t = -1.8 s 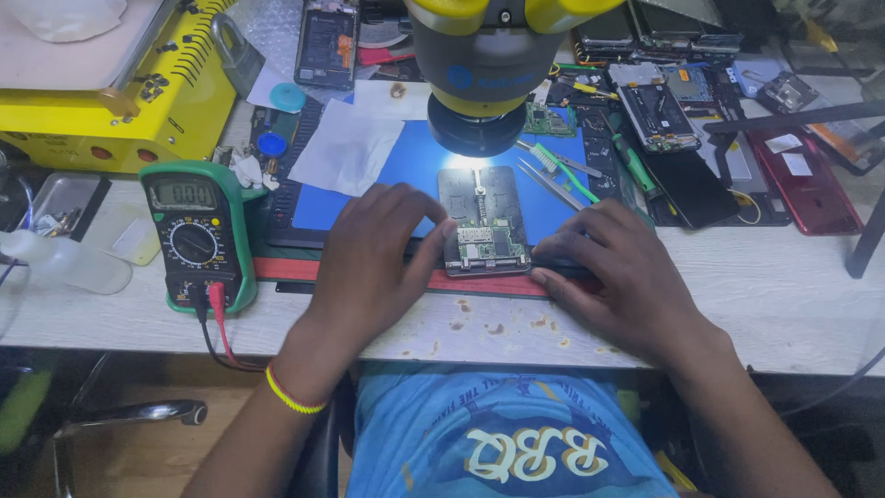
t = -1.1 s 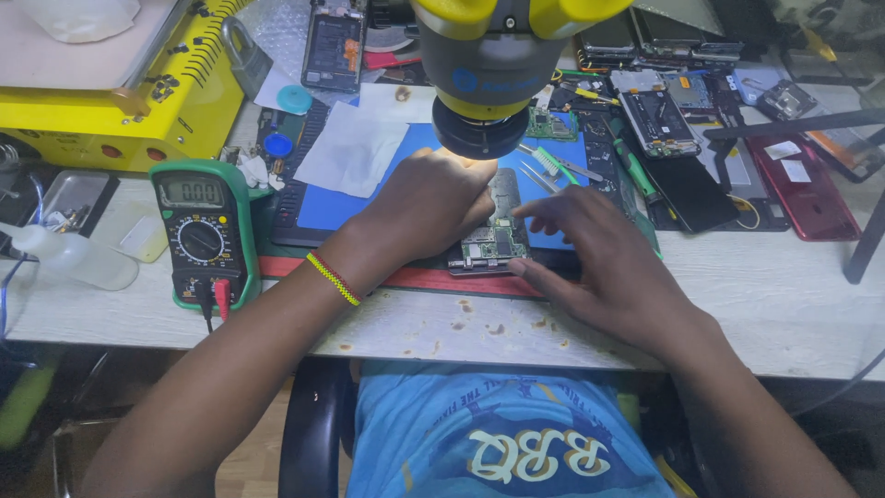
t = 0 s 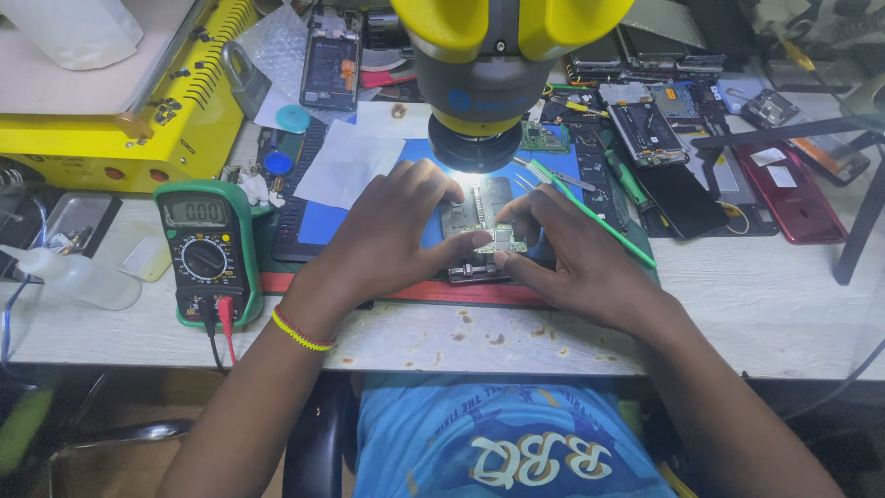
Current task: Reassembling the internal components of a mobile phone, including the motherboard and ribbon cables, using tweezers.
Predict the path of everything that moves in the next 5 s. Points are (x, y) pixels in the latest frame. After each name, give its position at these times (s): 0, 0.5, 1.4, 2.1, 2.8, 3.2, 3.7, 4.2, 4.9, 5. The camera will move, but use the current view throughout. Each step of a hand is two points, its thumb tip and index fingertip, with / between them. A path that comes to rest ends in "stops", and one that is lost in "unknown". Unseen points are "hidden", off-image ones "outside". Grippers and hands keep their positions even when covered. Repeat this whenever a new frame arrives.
green phone motherboard: (502, 241) (542, 214) (529, 248) (464, 222) (462, 239) (468, 233) (467, 243) (474, 251) stops
open phone chassis with battery: (644, 129) (644, 129) (644, 129) (635, 126) (671, 99) (621, 206) (529, 298) (527, 298) (518, 297) (517, 297)
metal circuit board holder: (480, 224) (482, 223) (464, 194) stops
left hand: (485, 242)/(454, 209) (486, 285)/(454, 252) (522, 262)/(523, 233) (473, 246)/(448, 200) (471, 251)/(441, 218) (457, 239)/(440, 232) (453, 236)/(447, 245) (457, 240)/(450, 250) (465, 249)/(438, 241) (463, 250)/(430, 225)
right hand: (501, 260)/(504, 232) (552, 238)/(560, 203) (526, 273)/(535, 219) (617, 139)/(672, 104) (673, 85)/(687, 66) (643, 212)/(629, 175) (536, 296)/(540, 258) stops

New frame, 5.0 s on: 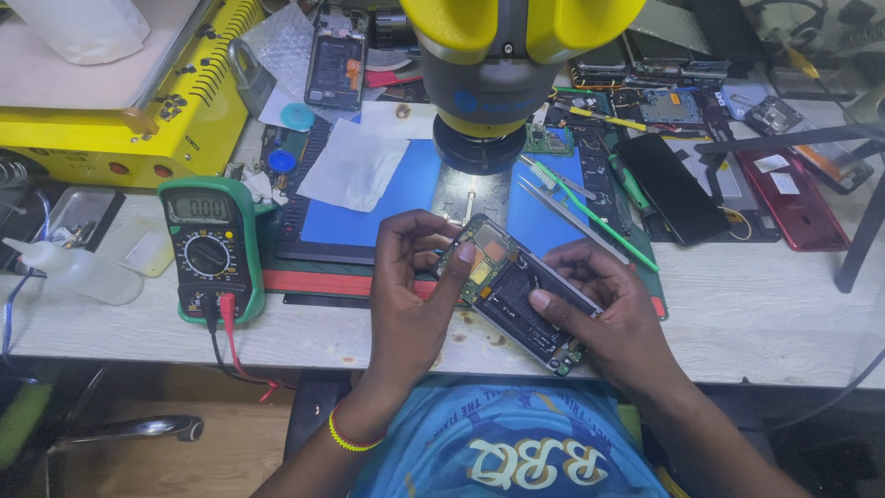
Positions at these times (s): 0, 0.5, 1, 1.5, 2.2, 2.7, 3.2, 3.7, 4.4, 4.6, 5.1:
green phone motherboard: (481, 257) (478, 258) (487, 270) (506, 288) (509, 299) (508, 299) (512, 303) (520, 276) stops
open phone chassis with battery: (523, 297) (520, 295) (517, 304) (523, 318) (525, 326) (523, 326) (528, 331) (533, 321) stops
left hand: (469, 249)/(436, 224) (487, 267)/(492, 251) (501, 277)/(498, 266) (523, 297)/(516, 277) (529, 307)/(531, 288) (527, 307)/(529, 284) (531, 313)/(532, 287) (492, 275)/(511, 286) (522, 316)/(528, 279) (524, 316)/(524, 282) (517, 308)/(526, 280)
right hand: (536, 298)/(541, 264) (539, 302)/(544, 266) (536, 306)/(539, 272) (540, 305)/(530, 294) (549, 308)/(528, 297) (542, 313)/(529, 295) (544, 313)/(532, 307) (541, 300)/(533, 292) (546, 298)/(540, 285) stops

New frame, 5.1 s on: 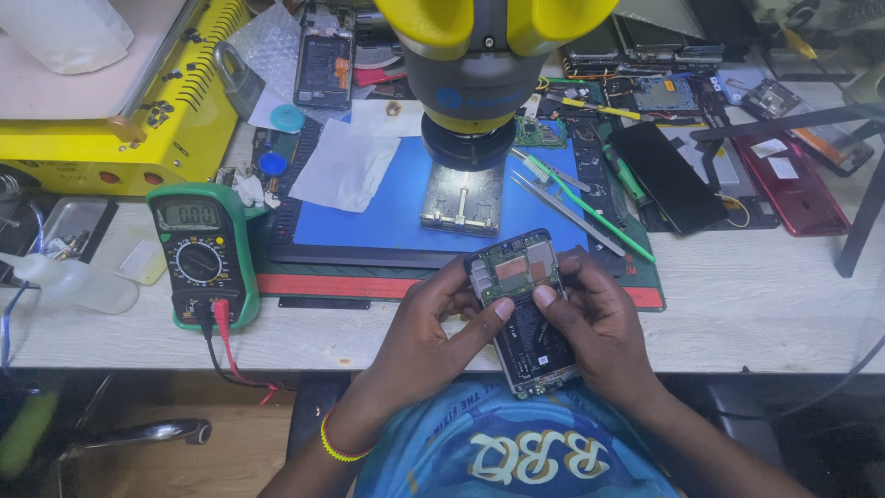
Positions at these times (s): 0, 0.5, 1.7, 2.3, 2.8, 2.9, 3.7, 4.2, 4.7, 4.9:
green phone motherboard: (514, 271) (514, 275) (511, 280) (512, 276) (465, 247) (466, 248) (423, 244) (424, 246) (426, 245) (419, 242)
open phone chassis with battery: (526, 315) (524, 317) (520, 318) (522, 319) (493, 285) (494, 286) (466, 280) stops
black charging cable: (843, 380) (843, 380) (843, 380) (843, 380) (843, 380) (843, 380) (843, 380) (843, 380) (881, 344) (828, 318)
left hand: (508, 305)/(517, 276) (509, 305)/(515, 287) (505, 306)/(511, 277) (512, 304)/(515, 277) (472, 273)/(462, 239) (470, 276)/(463, 240) (472, 264)/(474, 219) (470, 263)/(472, 223) (473, 264)/(477, 222) (466, 260)/(468, 217)
right hand: (538, 294)/(528, 276) (538, 298)/(531, 282) (534, 296)/(524, 277) (531, 298)/(523, 288) (473, 355)/(508, 234) (477, 349)/(506, 236) (499, 330)/(514, 238) (623, 368)/(664, 383) (695, 450)/(712, 436) (693, 444)/(722, 440)

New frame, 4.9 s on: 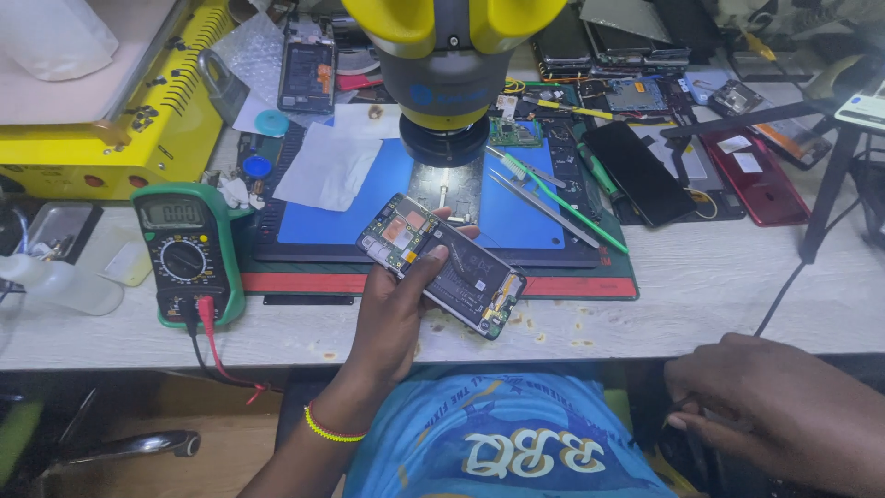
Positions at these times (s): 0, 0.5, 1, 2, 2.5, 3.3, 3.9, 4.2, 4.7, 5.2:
green phone motherboard: (398, 234) (368, 232) (354, 226) (352, 224) (347, 234) stops
open phone chassis with battery: (441, 266) (417, 254) (405, 246) (404, 247) (398, 253) stops
black charging cable: (781, 293) (729, 283) (689, 243) (701, 245) (698, 243) (703, 247) stops
left hand: (443, 249)/(445, 210) (412, 239)/(412, 201) (438, 256)/(389, 187) (465, 266)/(417, 190) (481, 277)/(458, 233) (481, 286)/(455, 241) (477, 282)/(453, 235) (478, 282)/(454, 236) (478, 281)/(459, 236) (475, 275)/(416, 210)
right hand: (668, 425)/(695, 420) (542, 392)/(547, 396) (515, 294)/(507, 290) (508, 296)/(494, 292) (505, 298)/(489, 295) (499, 307)/(493, 301) (499, 308)/(493, 299) (497, 308)/(494, 300) (499, 308)/(495, 300) (503, 304)/(506, 284)

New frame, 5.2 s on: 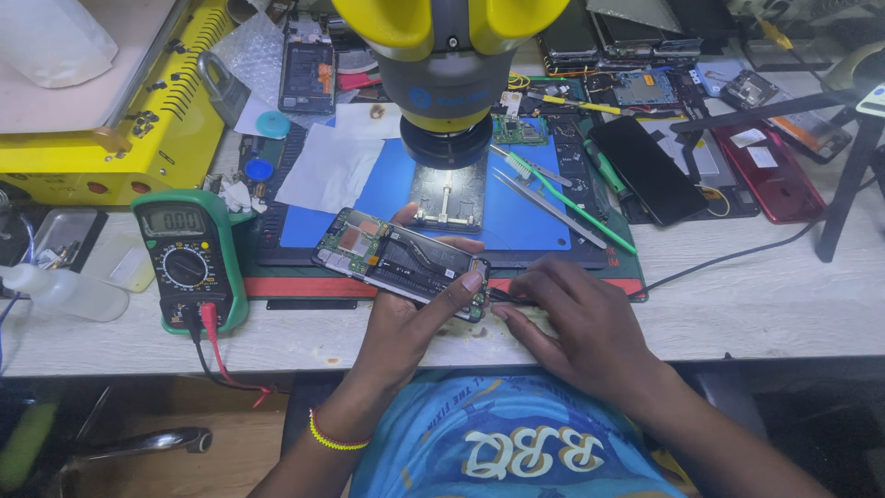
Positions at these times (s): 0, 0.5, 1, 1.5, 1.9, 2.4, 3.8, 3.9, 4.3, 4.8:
green phone motherboard: (353, 243) (386, 241) (435, 187) (418, 209) (397, 241) (400, 255) (369, 248) stops
open phone chassis with battery: (401, 264) (439, 264) (474, 239) (474, 247) (457, 260) (457, 266) (423, 257) stops
black charging cable: (722, 257) (725, 287) (740, 299) (742, 298) (747, 303) (756, 301) (754, 298) (753, 298) (746, 296) (734, 281)
left hand: (478, 283)/(418, 215) (503, 314)/(439, 217) (442, 257)/(436, 225) (442, 254)/(432, 220) (437, 268)/(425, 215) (439, 275)/(429, 205) (475, 285)/(464, 256) (475, 287)/(467, 266) (476, 277)/(469, 258) (476, 272)/(473, 257)
right hand: (507, 310)/(511, 289) (513, 302)/(498, 275) (538, 264)/(534, 271) (541, 267)/(534, 257) (533, 284)/(522, 259) (525, 290)/(522, 267) (530, 289)/(544, 254) (537, 282)/(541, 258) (535, 276)/(541, 272) (533, 287)/(530, 280)

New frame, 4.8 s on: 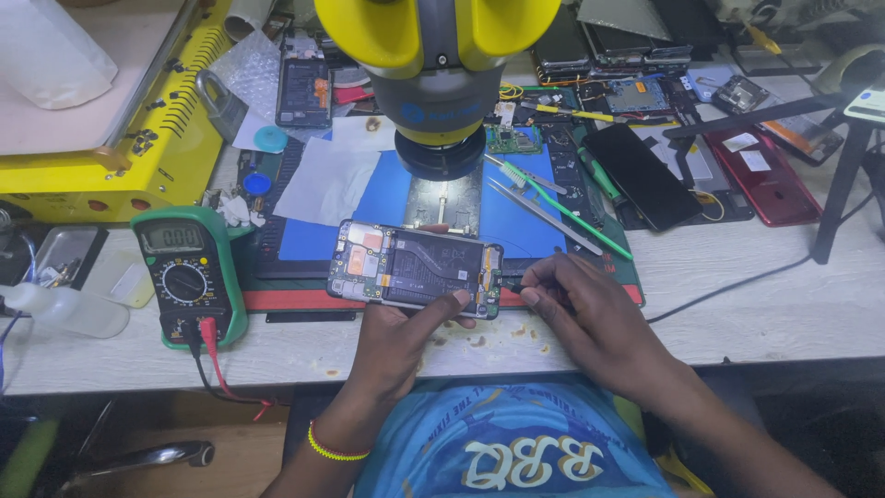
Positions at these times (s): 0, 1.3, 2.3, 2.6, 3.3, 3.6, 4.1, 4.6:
left hand: (471, 282)/(468, 267) (479, 301)/(474, 299) (482, 283)/(479, 275) (477, 287)/(472, 276) stops
right hand: (529, 296)/(525, 288) (522, 296)/(514, 303) (514, 296)/(512, 291) stops

